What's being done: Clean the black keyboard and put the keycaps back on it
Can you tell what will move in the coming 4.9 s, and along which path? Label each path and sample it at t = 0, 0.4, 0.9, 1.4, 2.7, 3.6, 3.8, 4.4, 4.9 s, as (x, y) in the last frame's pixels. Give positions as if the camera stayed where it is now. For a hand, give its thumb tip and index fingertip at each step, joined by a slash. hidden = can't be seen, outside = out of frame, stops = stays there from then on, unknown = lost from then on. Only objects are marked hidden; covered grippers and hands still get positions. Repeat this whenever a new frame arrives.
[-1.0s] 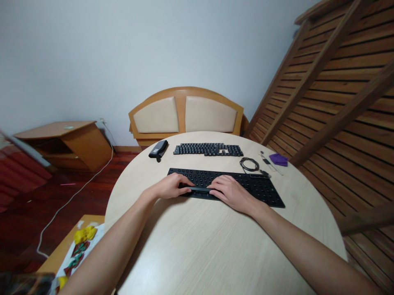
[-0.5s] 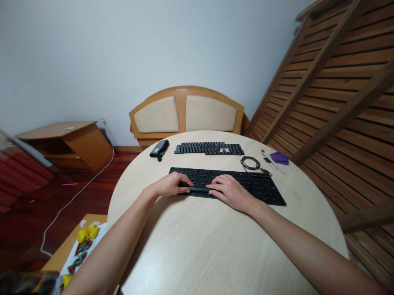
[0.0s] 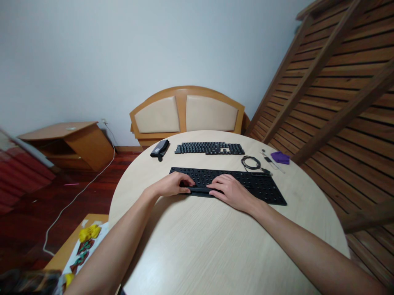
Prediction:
left hand: (190, 192)/(193, 188) (189, 192)/(193, 188) (190, 194)/(193, 190) (190, 193)/(192, 190) (186, 192)/(185, 190) (185, 193)/(185, 191) (185, 193)/(184, 191) (201, 188)/(203, 174) (202, 190)/(202, 176)
right hand: (210, 193)/(207, 189) (210, 194)/(206, 188) (210, 195)/(206, 189) (210, 195)/(206, 190) (209, 194)/(204, 193) (208, 194)/(206, 195) (209, 194)/(205, 194) (214, 176)/(212, 176) (209, 157)/(207, 153)

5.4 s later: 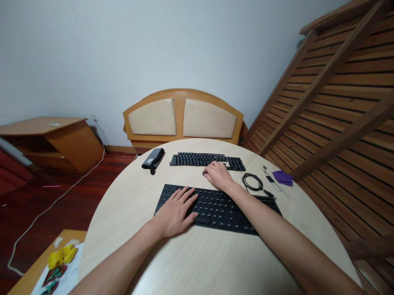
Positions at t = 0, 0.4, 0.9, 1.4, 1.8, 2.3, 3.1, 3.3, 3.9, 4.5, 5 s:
small black keycap: (204, 173) (214, 204) (214, 218) (214, 219) (213, 220) (214, 221) (213, 221) stops
left hand: (198, 214)/(198, 197) (196, 211)/(199, 195) (203, 215)/(202, 196) (203, 215)/(203, 196) (202, 215)/(202, 196) (203, 215)/(203, 197) (203, 215)/(203, 197) (203, 214)/(203, 197) (203, 214)/(203, 197) (202, 214)/(205, 199) (207, 223)/(211, 218)
right hand: (205, 174)/(205, 173) (215, 206)/(211, 202) (215, 219)/(210, 215) (214, 222)/(210, 219) (214, 224)/(212, 221) (216, 224)/(212, 222) (215, 222)/(213, 222) (215, 222)/(213, 222) (214, 222)/(211, 222) (214, 221)/(212, 222) (215, 213)/(216, 217)

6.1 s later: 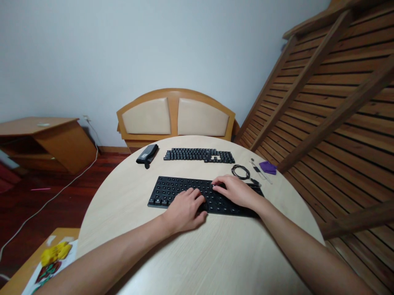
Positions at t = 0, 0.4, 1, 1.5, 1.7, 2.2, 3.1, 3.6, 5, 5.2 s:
black keyboard: (209, 195) (209, 195) (209, 195) (209, 195) (209, 195) (209, 195) (210, 195) (205, 200) stops
small black keycap: (213, 185) (212, 203) (210, 205) (211, 206) (210, 206) (210, 206) (210, 206) (206, 210) stops
small black keycap: (206, 161) (206, 161) (206, 161) (206, 161) (206, 161) (206, 161) (206, 161) (206, 161) (203, 170) (208, 181)
left hand: (205, 212)/(202, 205) (204, 211)/(204, 204) (204, 212)/(204, 204) (203, 212)/(204, 205) (205, 211)/(204, 204) (206, 211)/(204, 204) (203, 211)/(204, 204) (199, 216)/(200, 209) (200, 219)/(200, 210) (201, 219)/(199, 211)
right hand: (212, 187)/(211, 187) (212, 207)/(209, 204) (212, 208)/(211, 206) (212, 209)/(212, 207) (213, 209)/(212, 207) (212, 209)/(211, 208) (211, 208)/(211, 208) (208, 213)/(206, 212) (205, 170)/(203, 170) (209, 183)/(206, 182)

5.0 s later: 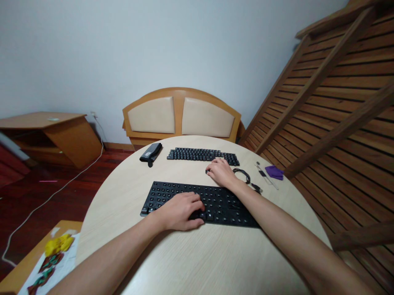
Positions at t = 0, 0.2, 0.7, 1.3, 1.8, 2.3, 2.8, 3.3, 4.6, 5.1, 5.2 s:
small black keycap: (207, 171) (212, 184) (221, 206) (218, 211) (217, 216) (217, 216) (217, 214) (216, 217) stops
small black keycap: hidden (215, 162) (215, 162) (215, 162) (215, 162) (215, 162) (215, 162) (215, 162) (214, 162) (213, 171) (214, 174)
left hand: (202, 222)/(202, 213) (203, 223)/(201, 213) (206, 224)/(208, 215) (207, 224)/(209, 215) (208, 224)/(209, 215) (208, 225)/(209, 215) (208, 225)/(215, 212) (208, 225)/(219, 215) (208, 224)/(216, 218) stops
right hand: (208, 172)/(207, 171) (213, 186)/(210, 184) (220, 208)/(218, 207) (219, 216)/(214, 212) (219, 219)/(214, 217) (218, 219)/(216, 217) (222, 212)/(218, 211) (217, 218)/(211, 194) (214, 173)/(212, 162) (214, 174)/(211, 170) (215, 176)/(213, 174)

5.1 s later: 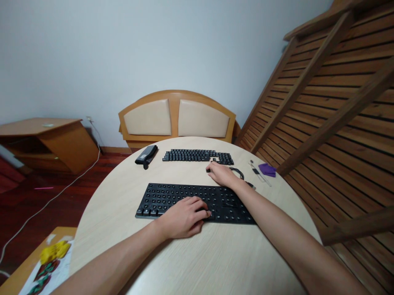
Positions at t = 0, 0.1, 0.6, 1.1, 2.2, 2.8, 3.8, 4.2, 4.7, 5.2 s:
black keyboard: (200, 202) (200, 202) (200, 202) (200, 202) (200, 202) (200, 202) (200, 202) (199, 203) (181, 206) (162, 205)
small black keycap: (208, 170) (209, 174) (217, 205) (216, 213) (217, 217) (217, 217) (219, 218) (218, 220) (170, 213) (170, 213)
left hand: (203, 223)/(211, 217) (202, 223)/(211, 217) (201, 223)/(209, 217) (200, 222)/(208, 217) (201, 223)/(209, 216) (204, 223)/(219, 215) (204, 222)/(218, 217) (203, 224)/(215, 219) (189, 228)/(191, 216) (170, 226)/(173, 211)
right hand: (209, 174)/(206, 170) (211, 176)/(208, 174) (219, 208)/(214, 206) (220, 215)/(215, 214) (218, 211)/(212, 201) (219, 216)/(210, 188) (219, 216)/(210, 187) (218, 219)/(209, 190) (216, 193)/(212, 183) (216, 168)/(214, 164)

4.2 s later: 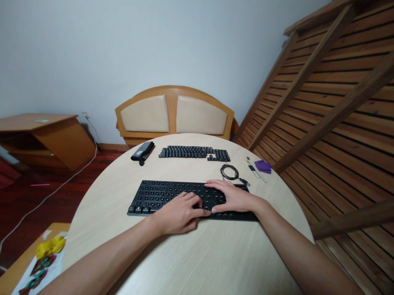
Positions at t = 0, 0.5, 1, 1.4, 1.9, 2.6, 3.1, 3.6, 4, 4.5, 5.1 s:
black keyboard: (195, 199) (176, 202) (157, 201) (151, 198) stops
small black keycap: (210, 215) (161, 207) (161, 207) (161, 207) (161, 207) hidden hidden hidden hidden hidden hidden
small black keycap: (209, 159) (209, 159) (209, 159) (209, 159) (183, 188) (171, 209) (173, 208) stops
left hand: (197, 219)/(210, 214) (184, 223)/(186, 211) (165, 221)/(168, 207) (159, 217)/(161, 202) (168, 196)/(168, 192) (168, 216)/(176, 186) (171, 206)/(174, 185) (172, 208)/(175, 185) (172, 209)/(175, 185) (173, 208)/(176, 184) (176, 203)/(177, 181)
right hand: (213, 214)/(205, 186) (212, 189)/(208, 179) (213, 165)/(211, 161) (211, 161)/(208, 160) (187, 189)/(183, 187) (173, 214)/(172, 210) (175, 213)/(176, 209) (174, 212)/(175, 214) (175, 212)/(176, 215) (190, 186)/(187, 186) (214, 162)/(212, 157)

